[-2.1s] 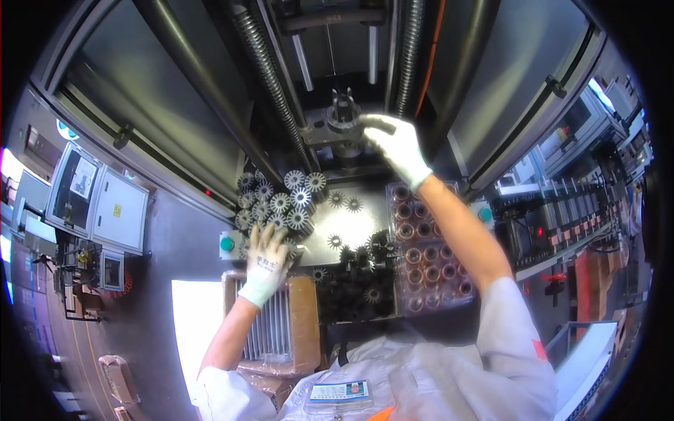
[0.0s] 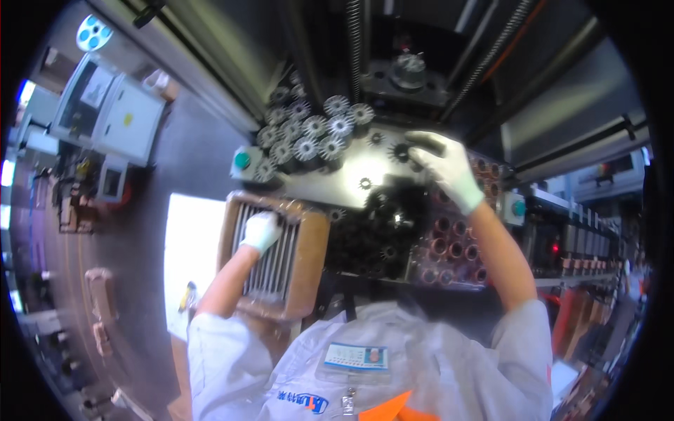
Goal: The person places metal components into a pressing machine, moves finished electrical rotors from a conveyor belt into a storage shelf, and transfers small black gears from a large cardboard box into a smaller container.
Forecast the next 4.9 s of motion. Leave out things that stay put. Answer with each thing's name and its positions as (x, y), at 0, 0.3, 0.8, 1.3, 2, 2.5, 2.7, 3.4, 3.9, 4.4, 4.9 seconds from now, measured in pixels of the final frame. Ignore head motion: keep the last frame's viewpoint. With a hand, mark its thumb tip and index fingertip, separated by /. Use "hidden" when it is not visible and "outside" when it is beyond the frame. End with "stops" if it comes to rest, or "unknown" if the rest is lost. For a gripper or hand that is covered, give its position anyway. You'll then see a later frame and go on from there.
rotor with teal ends and copper commutator: hidden hidden hidden hidden hidden hidden hidden (602, 227) (602, 227) (596, 242) (604, 256)
rotor with teal ends and copper commutator: hidden hidden hidden hidden hidden hidden hidden (615, 235) (615, 235) (611, 245) (614, 256)
small black gear: (400, 154) (426, 69) (410, 62) hidden hidden hidden hidden hidden hidden hidden hidden
steel shaft: hidden (277, 236) (264, 233) outside (439, 2) (439, 2) (439, 2) hidden hidden hidden hidden
left hand: (282, 226)/(274, 224) (283, 231)/(280, 220) (269, 252)/(267, 243) (446, 18)/(442, 24) (493, 91)/(497, 61) (514, 211)/(512, 206) (559, 279)/(565, 268) (587, 351)/(589, 332) (626, 270)/(621, 257) (620, 248)/(615, 247) (625, 254)/(620, 251)
right hand: (413, 154)/(406, 140) (435, 70)/(431, 58) (430, 81)/(416, 60) (498, 204)/(495, 187) (487, 332)/(488, 323) (501, 349)/(503, 342) (514, 361)/(517, 355) (555, 361)/(553, 359) (616, 305)/(615, 297) (626, 251)/(622, 247) (628, 250)/(625, 249)

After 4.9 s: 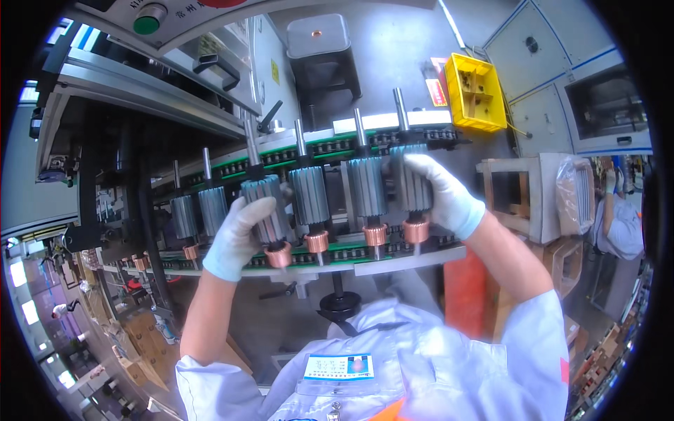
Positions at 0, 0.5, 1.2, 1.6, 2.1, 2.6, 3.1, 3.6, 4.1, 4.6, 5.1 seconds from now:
rotor with teal ends and copper commutator: (265, 210) (315, 221) (342, 419) outside outside outside (339, 405) (344, 391) (344, 394) (349, 398) outside
rotor with teal ends and copper commutator: (311, 197) (315, 287) (325, 400) outside outside outside (331, 407) (331, 392) (331, 394) (337, 397) outside
rotor with teal ends and copper commutator: (366, 188) (356, 270) (336, 379) (321, 418) outside outside outside outside outside outside outside
rotor with teal ends and copper commutator: (412, 180) (372, 208) (382, 358) (333, 397) outside outside outside outside outside outside outside
left hand: (271, 201)/(283, 187) (338, 231)/(330, 207) outside outside outside outside (324, 410)/(330, 405) (324, 394)/(338, 390) (329, 393)/(336, 396) (331, 397)/(345, 397) outside
right hand: (408, 156)/(391, 159) (340, 227)/(342, 189) outside/(332, 395) outside outside outside outside outside outside outside outside

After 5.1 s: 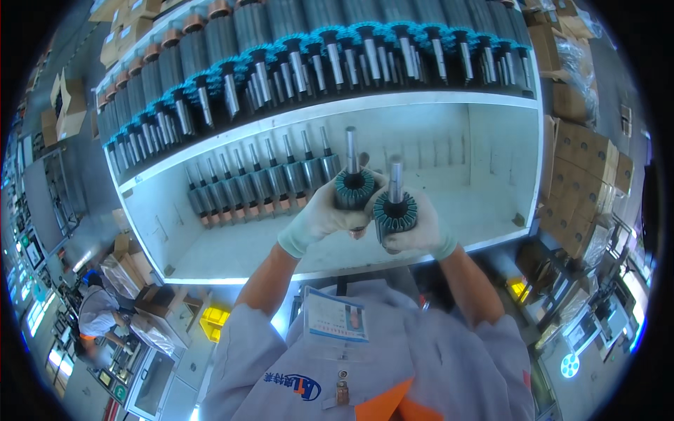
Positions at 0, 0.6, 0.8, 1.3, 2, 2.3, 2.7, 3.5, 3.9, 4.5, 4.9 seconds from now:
rotor with teal ends and copper commutator: (355, 192) (269, 226) (261, 233) (296, 215) (316, 261) (321, 236) (326, 221) (337, 213) (344, 205) (347, 210) (367, 189)
rotor with teal ends and copper commutator: (395, 217) (364, 166) (357, 169) (349, 168) stops
left hand: (370, 222)/(377, 176) (277, 234)/(275, 198) (270, 238)/(262, 206) (293, 224)/(299, 196) (276, 291)/(309, 204) (262, 246)/(318, 201) (301, 181)/(336, 183) (309, 167)/(342, 177) (316, 176)/(344, 168) (367, 252)/(335, 170) (368, 219)/(344, 165)
right hand: (387, 249)/(367, 206) (348, 165)/(366, 160) (344, 169)/(364, 161) (308, 262)/(312, 189) (315, 286)/(325, 228) (319, 280)/(336, 191) (362, 263)/(346, 200) (360, 256)/(358, 195) (351, 262)/(364, 178) (363, 262)/(368, 172) (356, 193)/(356, 167)

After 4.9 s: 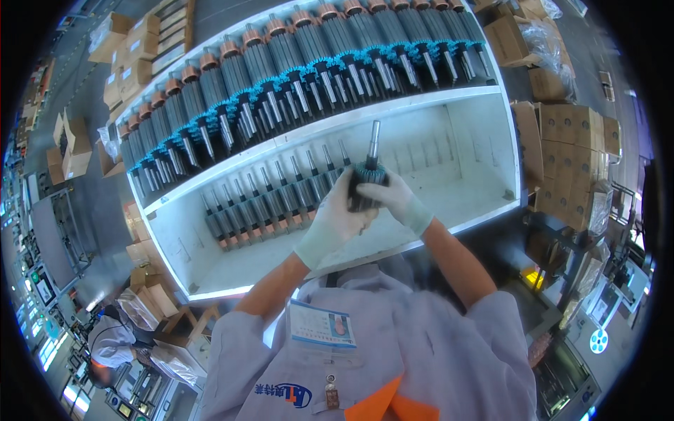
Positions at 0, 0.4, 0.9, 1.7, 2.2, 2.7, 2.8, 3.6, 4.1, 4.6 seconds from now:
rotor with teal ends and copper commutator: (368, 186) (378, 176) (377, 175) hidden hidden hidden hidden hidden hidden hidden
slotted steel rotor core: hidden hidden hidden hidden (542, 373) (542, 373) (542, 373) (542, 367) (478, 391) (506, 375)
copper commutator ring: hidden hidden hidden hidden hidden (539, 353) (545, 358) (547, 365) (536, 369) (531, 370)
left hand: (372, 209)/(346, 170) (292, 219)/(287, 208) (369, 214)/(361, 201) (563, 284)/(563, 281) (544, 347)/(542, 351) (541, 351)/(540, 352) (546, 356)/(545, 357) (547, 364)/(547, 364) (535, 366)/(535, 367) (532, 369)/(532, 369)
right hand: (359, 189)/(357, 170) (364, 176)/(378, 167) (380, 181)/(379, 175) (540, 302)/(536, 296) (530, 332)/(526, 328) (530, 365)/(526, 364) (539, 366)/(534, 368) (549, 365)/(540, 369) (484, 386)/(474, 393) (499, 386)/(494, 396)

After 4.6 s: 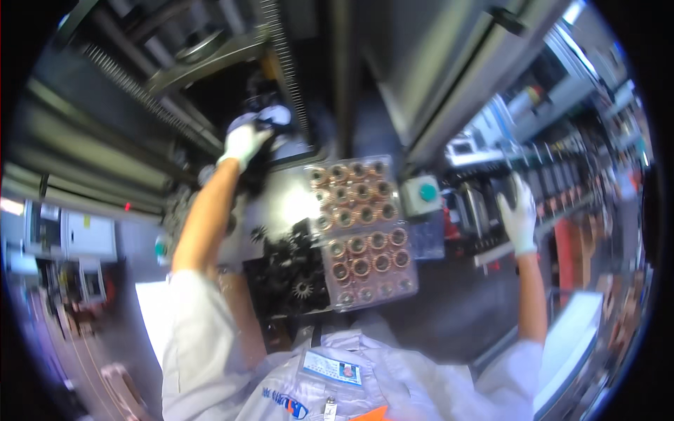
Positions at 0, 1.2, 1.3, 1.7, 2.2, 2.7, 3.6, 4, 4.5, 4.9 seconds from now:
slotted steel rotor core: hidden (180, 263) (182, 262) (184, 269) (194, 234) (217, 107) (246, 114) stops
small black gear: hidden (266, 254) (266, 255) (262, 220) (253, 105) hidden hidden hidden hidden hidden
small black gear: hidden hidden hidden hidden hidden hidden (266, 250) (287, 246) (271, 178) (247, 103)
steel shaft: hidden hidden hidden hidden hidden hidden hidden hidden (224, 299) (225, 315)
left hand: (264, 133)/(255, 127) (185, 269)/(176, 256) (185, 272)/(176, 260) (188, 281)/(178, 274) (200, 248)/(182, 244) (223, 122)/(208, 112) (247, 118)/(246, 100) (201, 226)/(198, 222) (226, 297)/(219, 289) (232, 331)/(231, 326)
right hand: (498, 196)/(511, 173) (275, 255)/(264, 242) (278, 264)/(269, 252) (271, 218)/(263, 201) (262, 99)/(258, 90) (256, 233)/(247, 215) (276, 250)/(263, 238) (301, 247)/(294, 238) (265, 175)/(260, 161) (255, 99)/(249, 88)

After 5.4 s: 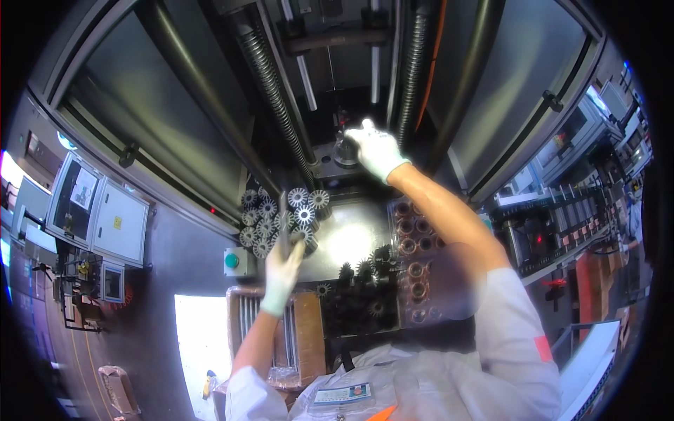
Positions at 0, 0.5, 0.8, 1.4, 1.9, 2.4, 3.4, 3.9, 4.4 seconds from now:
steel shaft: (284, 223) (323, 84) (325, 64) (332, 85) (332, 85) hidden hidden hidden hidden
left hand: (301, 244)/(297, 238) (344, 97)/(345, 101) (346, 63)/(343, 79) (365, 192)/(350, 164) (478, 349)/(487, 328) (480, 416)/(473, 400) (423, 416)/(433, 401) (421, 415)/(429, 405) (416, 417)/(426, 406)
right hand: (362, 142)/(347, 134) (462, 257)/(457, 246) (487, 297)/(485, 288) (520, 214)/(522, 197) (486, 250)/(480, 240) outside/(456, 416) outside outside/(387, 417) outside/(393, 414)

